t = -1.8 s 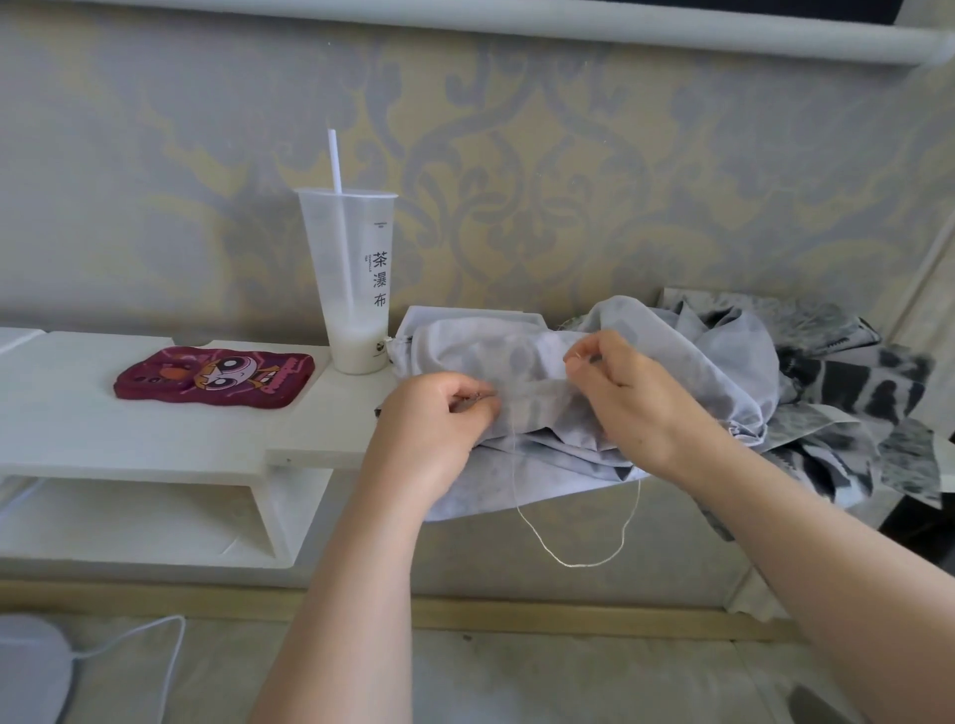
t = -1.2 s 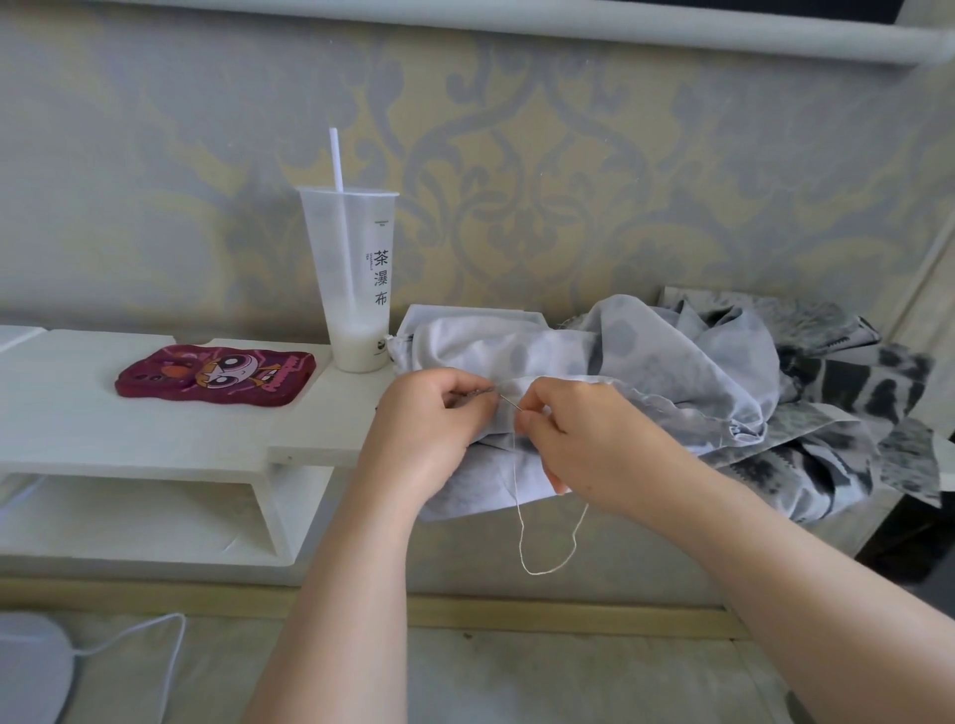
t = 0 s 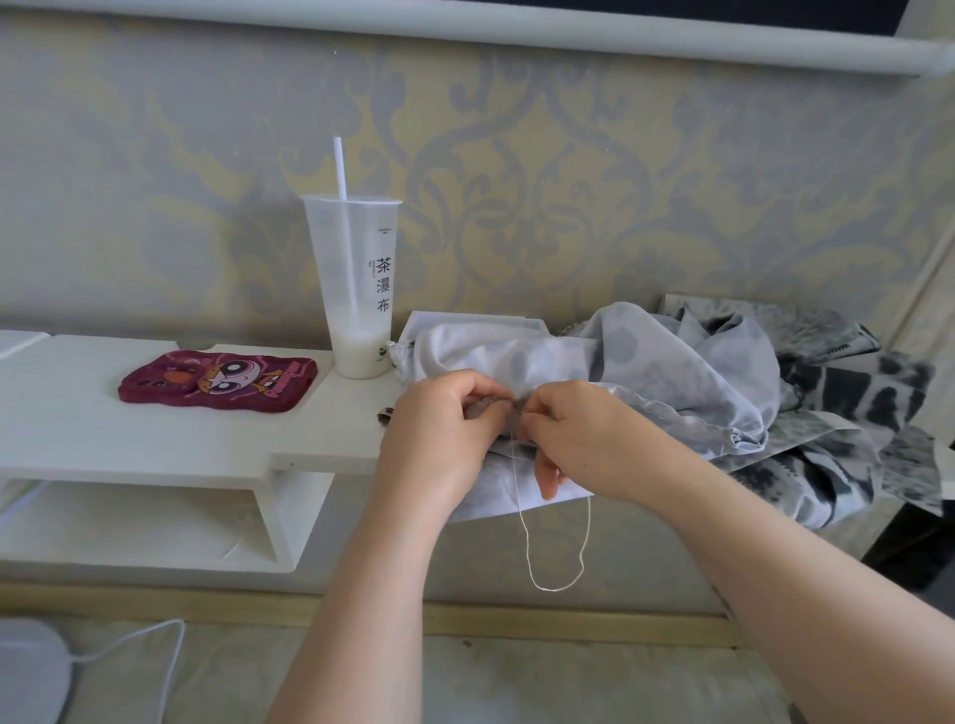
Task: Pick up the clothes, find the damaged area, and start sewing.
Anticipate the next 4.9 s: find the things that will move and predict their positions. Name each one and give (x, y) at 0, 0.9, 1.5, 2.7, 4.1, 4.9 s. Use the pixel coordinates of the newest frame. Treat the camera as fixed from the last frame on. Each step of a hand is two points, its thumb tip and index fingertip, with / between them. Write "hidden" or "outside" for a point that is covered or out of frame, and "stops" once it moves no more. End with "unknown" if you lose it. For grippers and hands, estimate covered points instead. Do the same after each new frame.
sewing needle with white thread: (516, 406) (521, 384) (527, 366) (619, 242) (517, 392) (505, 387)
left hand: (510, 398)/(522, 398) (510, 377)/(517, 384) (517, 385)/(528, 390) (519, 382)/(526, 394) (491, 402)/(501, 400) (497, 398)/(508, 392)
right hand: (527, 415)/(522, 445) (517, 390)/(542, 370) (516, 350)/(541, 390) (617, 249)/(606, 273) (531, 378)/(514, 394) (520, 382)/(500, 386)

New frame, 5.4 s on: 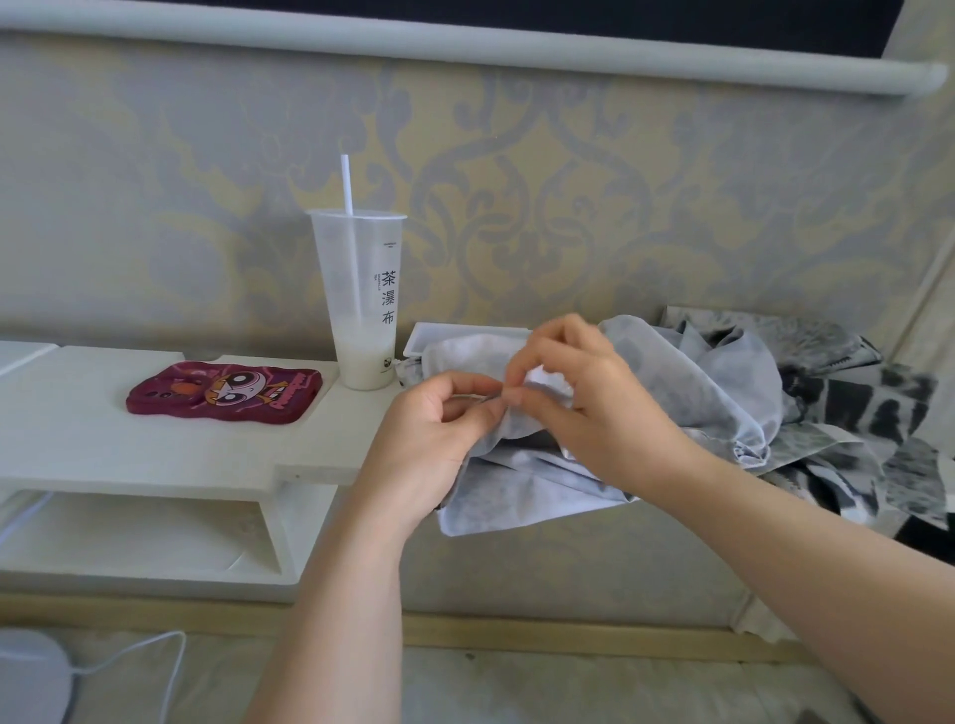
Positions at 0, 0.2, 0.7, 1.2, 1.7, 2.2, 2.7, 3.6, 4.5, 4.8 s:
sewing needle with white thread: (504, 394) (599, 238) (537, 386) (621, 278) (547, 412) (547, 365) (575, 399) (523, 424) (523, 421) (509, 432)
left hand: (505, 394)/(506, 387) (491, 404)/(498, 390) (500, 406)/(505, 383) (489, 413)/(494, 396) (497, 404)/(501, 386) (491, 399)/(495, 385) (490, 413)/(503, 397) (500, 417)/(507, 421) (521, 412)/(533, 417) (491, 387)/(501, 382)
right hand: (504, 389)/(505, 393) (572, 252)/(578, 266) (490, 434)/(521, 429) (558, 291)/(599, 313) (487, 436)/(512, 436) (508, 365)/(515, 386) (550, 421)/(571, 444) (532, 423)/(533, 451) (525, 421)/(527, 438) (514, 437)/(511, 435)

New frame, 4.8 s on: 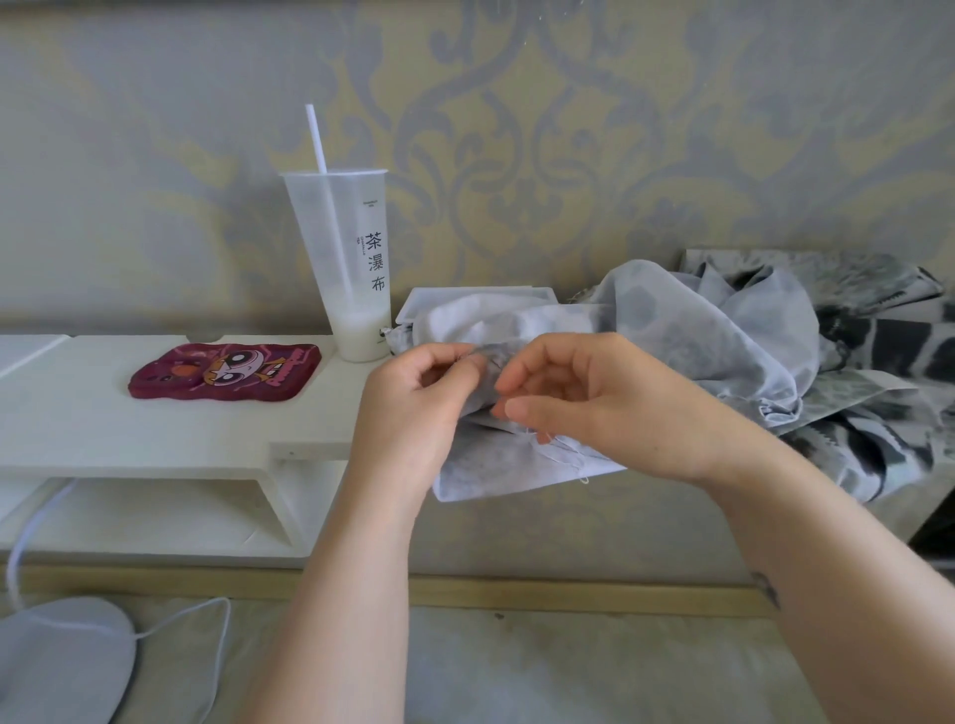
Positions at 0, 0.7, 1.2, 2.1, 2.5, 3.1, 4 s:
sewing needle with white thread: (497, 397) (534, 324) (557, 272) (590, 243) (669, 198) (573, 346) (517, 375)
left hand: (481, 350)/(490, 344) (502, 356)/(510, 363) (497, 355)/(503, 366) (484, 361)/(490, 373) (489, 361)/(496, 375) (510, 394)/(520, 396) (491, 381)/(497, 386)
right hand: (503, 403)/(500, 401) (529, 300)/(539, 345) (568, 228)/(567, 266) (591, 244)/(603, 267) (658, 212)/(647, 232) (573, 347)/(580, 362) (529, 345)/(507, 368)

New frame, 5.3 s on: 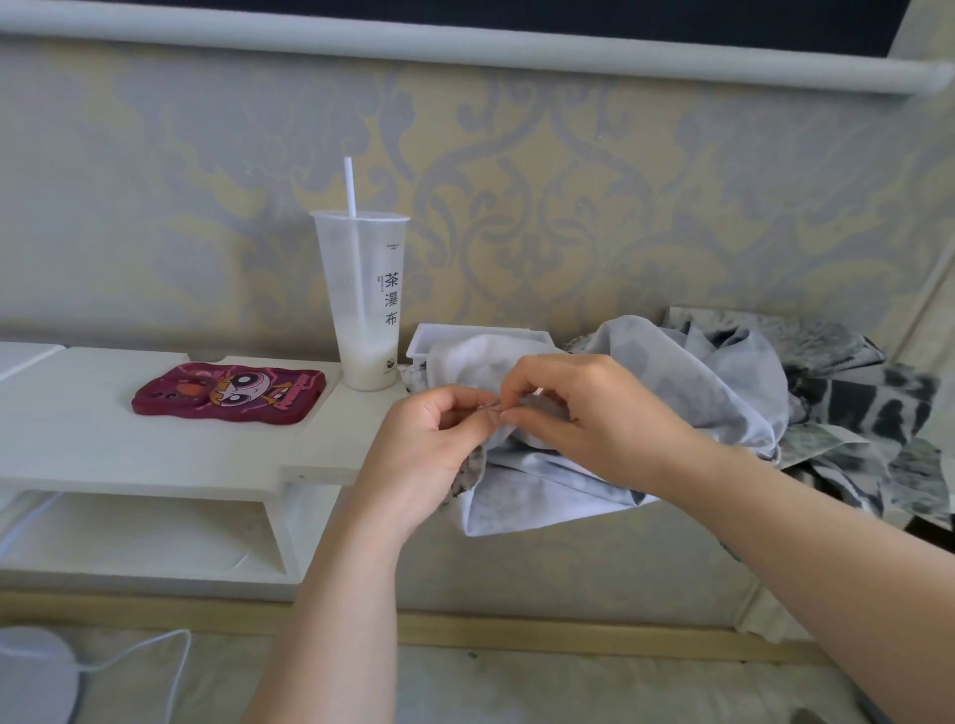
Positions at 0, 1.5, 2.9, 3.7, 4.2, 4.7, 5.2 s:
sewing needle with white thread: (497, 408) (553, 329) (556, 407) (569, 341) (505, 427) (505, 432) (502, 434)
left hand: (503, 406)/(508, 405) (491, 412)/(495, 418) (485, 409)/(495, 407) (488, 413)/(500, 420) stops
right hand: (500, 411)/(503, 410) (536, 330)/(555, 359) (531, 432)/(556, 439) (575, 358)/(558, 352) (521, 429)/(517, 435) (516, 440)/(516, 436) (514, 446)/(514, 441)

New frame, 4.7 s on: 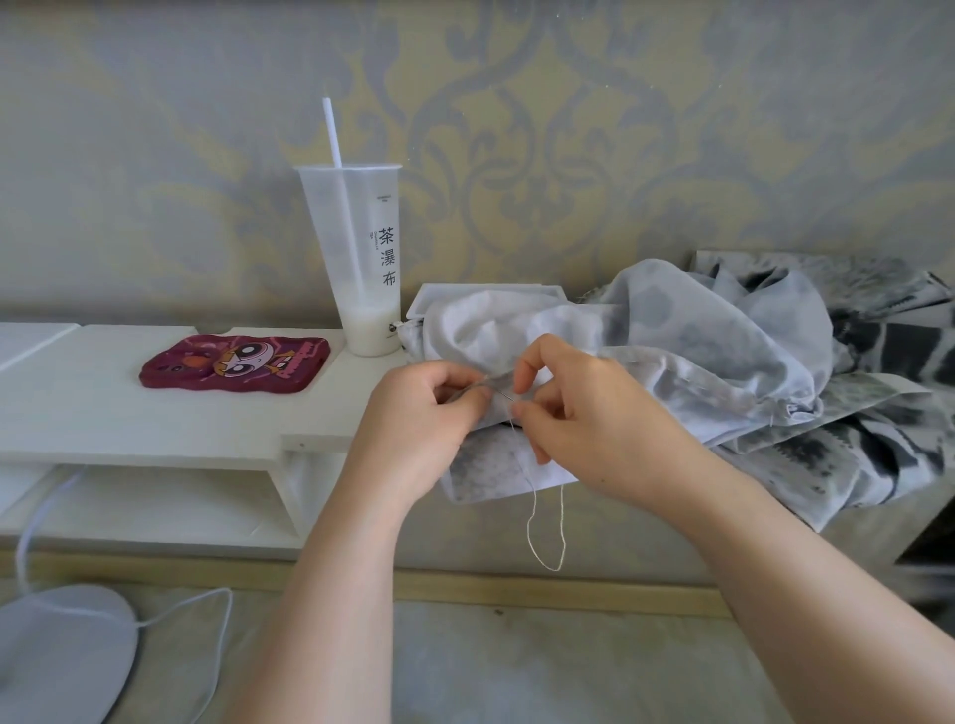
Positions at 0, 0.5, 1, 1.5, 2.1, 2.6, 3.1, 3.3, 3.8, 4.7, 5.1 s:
sewing needle with white thread: (507, 393) (504, 395) (503, 381) (517, 365) (575, 207) (607, 203) (536, 311) (563, 337) (574, 349) (544, 378) (541, 378)
left hand: (487, 382)/(500, 385) (490, 381)/(501, 382) (486, 360)/(499, 353) (513, 361)/(523, 358) (515, 369)/(525, 376) (511, 365)/(522, 378) (512, 364)/(524, 371) (506, 401)/(523, 403) (526, 400)/(524, 414) (513, 391)/(520, 400) (512, 391)/(520, 397)
right hand: (520, 401)/(519, 397) (518, 407)/(517, 402) (505, 390)/(511, 390) (508, 376)/(526, 346) (559, 235)/(553, 272) (605, 202)/(590, 219) (536, 305)/(544, 328) (566, 340)/(578, 357) (580, 351)/(590, 368) (560, 366)/(545, 381) (562, 362)/(543, 380)

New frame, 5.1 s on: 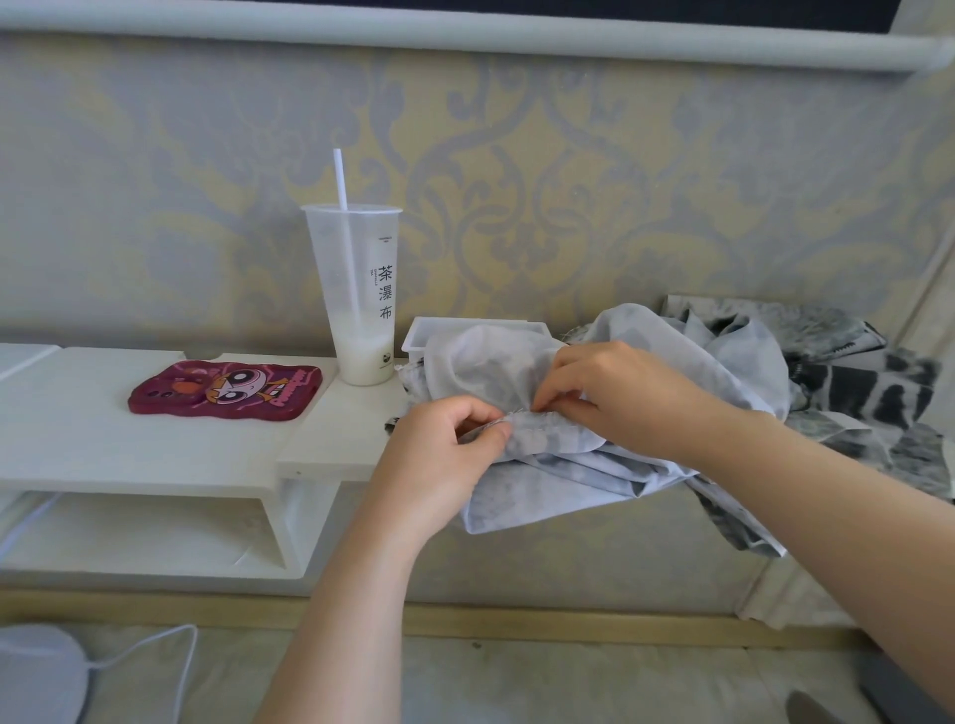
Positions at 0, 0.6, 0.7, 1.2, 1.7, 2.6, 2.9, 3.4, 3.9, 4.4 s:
sewing needle with white thread: (530, 411) (514, 409) (513, 406) (520, 366) (511, 417) (561, 388) (527, 404) (556, 395) (546, 355) (506, 410)
left hand: (504, 423)/(511, 428) (508, 418)/(518, 425) (505, 413)/(514, 421) (499, 405)/(504, 420) (492, 403)/(495, 422) (489, 404)/(496, 426) (488, 404)/(491, 424) (482, 406)/(490, 414) (489, 411)/(500, 420) (487, 407)/(499, 411)
right hand: (550, 396)/(532, 412) (532, 403)/(514, 415) (530, 400)/(510, 406) (513, 364)/(524, 367) (499, 419)/(518, 430) (505, 429)/(526, 437) (499, 395)/(517, 415) (538, 401)/(553, 417) (560, 355)/(525, 356) (518, 419)/(512, 420)

